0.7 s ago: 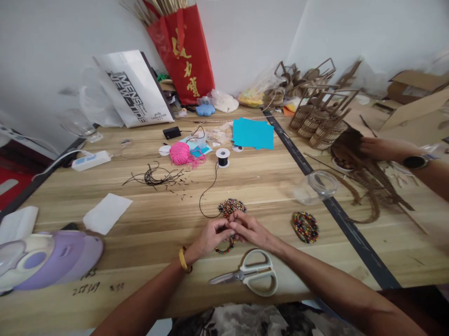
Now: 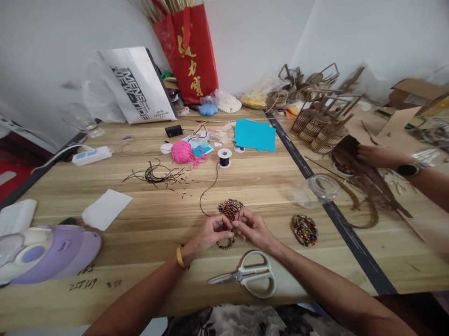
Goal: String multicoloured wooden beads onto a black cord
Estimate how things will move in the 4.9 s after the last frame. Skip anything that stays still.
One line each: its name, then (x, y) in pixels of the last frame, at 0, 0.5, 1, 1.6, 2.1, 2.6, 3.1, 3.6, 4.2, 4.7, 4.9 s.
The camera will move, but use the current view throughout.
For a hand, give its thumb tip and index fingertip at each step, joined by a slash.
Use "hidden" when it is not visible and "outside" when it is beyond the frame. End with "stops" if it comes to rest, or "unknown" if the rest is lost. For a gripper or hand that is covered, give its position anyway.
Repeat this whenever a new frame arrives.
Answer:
multicoloured bead bracelet: (225, 241) (223, 241) (223, 237) (221, 243) (220, 245) (220, 243) (219, 242) (223, 226) (222, 225) (220, 235) (216, 229)
left hand: (236, 236)/(230, 231) (232, 231)/(228, 230) (230, 230)/(228, 225) (232, 232)/(228, 233) (237, 236)/(228, 235) (234, 233)/(224, 226) (234, 235)/(228, 227) (232, 230)/(232, 223) (232, 228)/(233, 224) (232, 226)/(228, 228) (226, 218)/(223, 221)
right hand: (234, 222)/(238, 226) (231, 228)/(232, 228) (233, 225)/(234, 227) (234, 232)/(238, 237) (230, 231)/(234, 232) (231, 229)/(234, 233) (232, 229)/(234, 232) (234, 224)/(237, 229) (235, 222)/(237, 227) (234, 222)/(234, 223) (235, 220)/(235, 215)

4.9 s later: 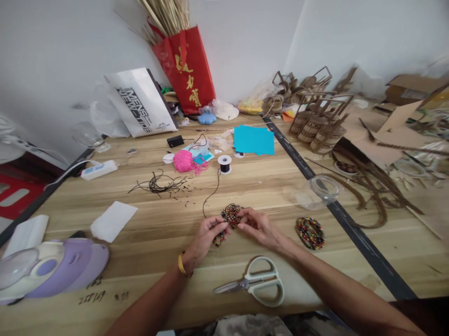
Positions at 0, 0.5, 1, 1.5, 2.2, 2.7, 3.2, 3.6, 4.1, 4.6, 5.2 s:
multicoloured bead bracelet: (220, 236) (212, 228) (205, 222) (201, 217) (198, 216) (200, 216) (198, 215) (199, 213) (202, 217) stops
white-handled scissors: (249, 282) (246, 284) (258, 244) (226, 199) (223, 209) (215, 206) (209, 204) (211, 199) (234, 210) (228, 212) (225, 211)
length of black cord: (204, 203) (206, 198) (207, 197) (206, 197) (205, 196) (207, 193) (208, 192) (203, 198) stops
left hand: (229, 224)/(227, 228) (218, 214)/(217, 219) (209, 208)/(208, 211) (202, 205)/(202, 206) (198, 204)/(198, 205) (202, 205)/(203, 206) (200, 204)/(199, 205) (198, 203)/(198, 203) (203, 206)/(205, 205) (207, 209)/(208, 210) (205, 209)/(206, 210)
right hand: (239, 226)/(239, 220) (263, 289)/(248, 280) (263, 253)/(246, 236) (232, 212)/(223, 193) (229, 219)/(219, 202) (222, 216)/(212, 201) (215, 213)/(206, 202) (212, 207)/(207, 199) (235, 219)/(229, 217) (230, 222)/(221, 215) (227, 225)/(217, 212)

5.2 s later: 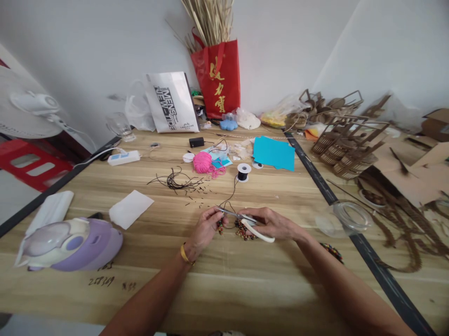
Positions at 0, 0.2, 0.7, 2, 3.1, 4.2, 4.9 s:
multicoloured bead bracelet: (221, 225) (220, 225) (218, 221) (222, 228) (270, 255) (330, 259) hidden
white-handled scissors: (244, 220) (244, 220) (240, 216) (243, 272) (236, 276) stops
left hand: (224, 214)/(224, 215) (224, 214)/(223, 215) (219, 211)/(219, 212) (228, 225)/(228, 215) (250, 249)/(254, 236) (245, 240)/(246, 237) (216, 206)/(216, 207)
right hand: (246, 235)/(234, 219) (244, 233)/(234, 220) (240, 223)/(232, 219) (249, 279)/(236, 265) (281, 252)/(275, 252) (339, 259)/(345, 267) (236, 229)/(235, 228)

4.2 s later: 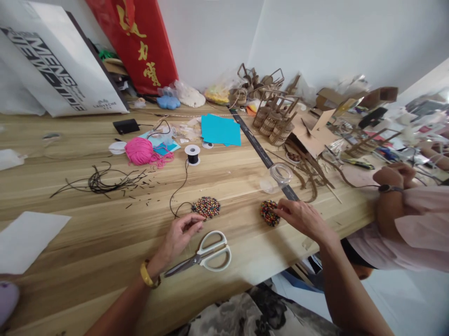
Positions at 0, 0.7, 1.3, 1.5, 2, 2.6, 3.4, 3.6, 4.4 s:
length of black cord: (172, 197) (172, 197) (165, 203) (160, 207) (169, 212) (163, 226) (169, 216) (167, 214) (172, 217)
left hand: (202, 223)/(204, 220) (165, 200)/(166, 201) (161, 198)/(162, 200) (163, 199)/(166, 202) (177, 204)/(181, 203) (174, 215)/(183, 217) (176, 203)/(183, 204) (180, 205)/(186, 213) (171, 202)/(173, 208)
right hand: (276, 210)/(280, 214) (192, 216)/(192, 215) (184, 204)/(185, 205) (183, 213)/(181, 215) (188, 218)/(192, 220) (188, 198)/(191, 207) (172, 225)/(180, 231) (167, 242)/(176, 248) (233, 232)/(239, 244)

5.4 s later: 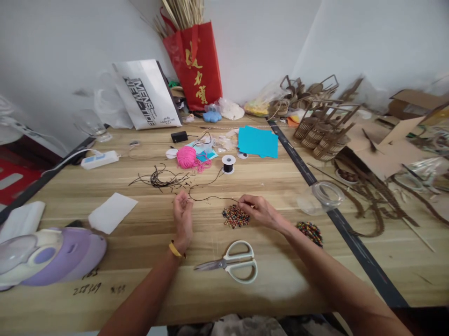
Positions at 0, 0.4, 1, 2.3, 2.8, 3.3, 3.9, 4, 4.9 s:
white-handled scissors: (226, 263) (226, 263) (226, 263) (226, 263) (226, 263) (226, 263) (227, 262) (227, 263) (235, 284)
length of black cord: (200, 200) (194, 198) (191, 196) (194, 193) (194, 196) (192, 196) (192, 195) (192, 195) (196, 197)
left hand: (193, 200)/(188, 193) (222, 218)/(224, 211) (222, 212)/(223, 218) (230, 230)/(234, 230) (224, 217)/(225, 227) (220, 212)/(220, 221) (217, 209)/(220, 217) (218, 210)/(221, 217) (234, 220)/(232, 232)
right hand: (239, 205)/(240, 211) (227, 214)/(225, 218) (241, 199)/(232, 195) (235, 231)/(229, 209) (243, 218)/(232, 208) (246, 212)/(236, 206) (235, 268)/(234, 260) (238, 270)/(231, 260) (237, 221)/(233, 218)

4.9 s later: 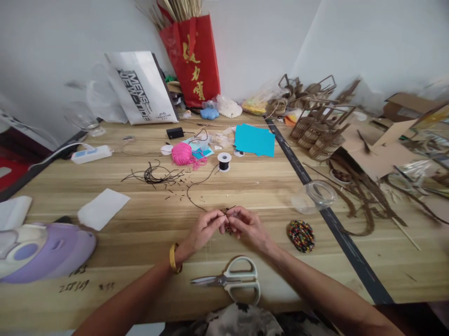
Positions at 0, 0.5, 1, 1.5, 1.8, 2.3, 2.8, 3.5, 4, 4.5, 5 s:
white spool of black cord: (224, 161) (224, 161) (224, 161) (225, 158) (223, 157) (230, 151) (231, 152) (224, 151) stops
length of black cord: (188, 194) (191, 197) (200, 199) (198, 207) (196, 211) (195, 217) (192, 223) (197, 201) (191, 213) (192, 214) (195, 210)
left hand: (226, 218)/(224, 230) (224, 235)/(220, 249) (197, 229)/(199, 236) (180, 255)/(186, 263) (174, 266)/(180, 274) (160, 288)/(165, 298) (131, 303)/(136, 316) (174, 221)/(180, 227) (225, 241)/(226, 251) (235, 245)/(234, 257) (236, 234)/(234, 246)
right hand: (229, 219)/(226, 216) (228, 230)/(227, 231) (226, 184)/(218, 176) (234, 168)/(228, 162) (232, 167)/(226, 166) (235, 163)/(230, 159) (229, 164)/(229, 159) (222, 189)/(215, 192) (229, 224)/(219, 224) (237, 226)/(229, 228) (245, 217)/(236, 217)

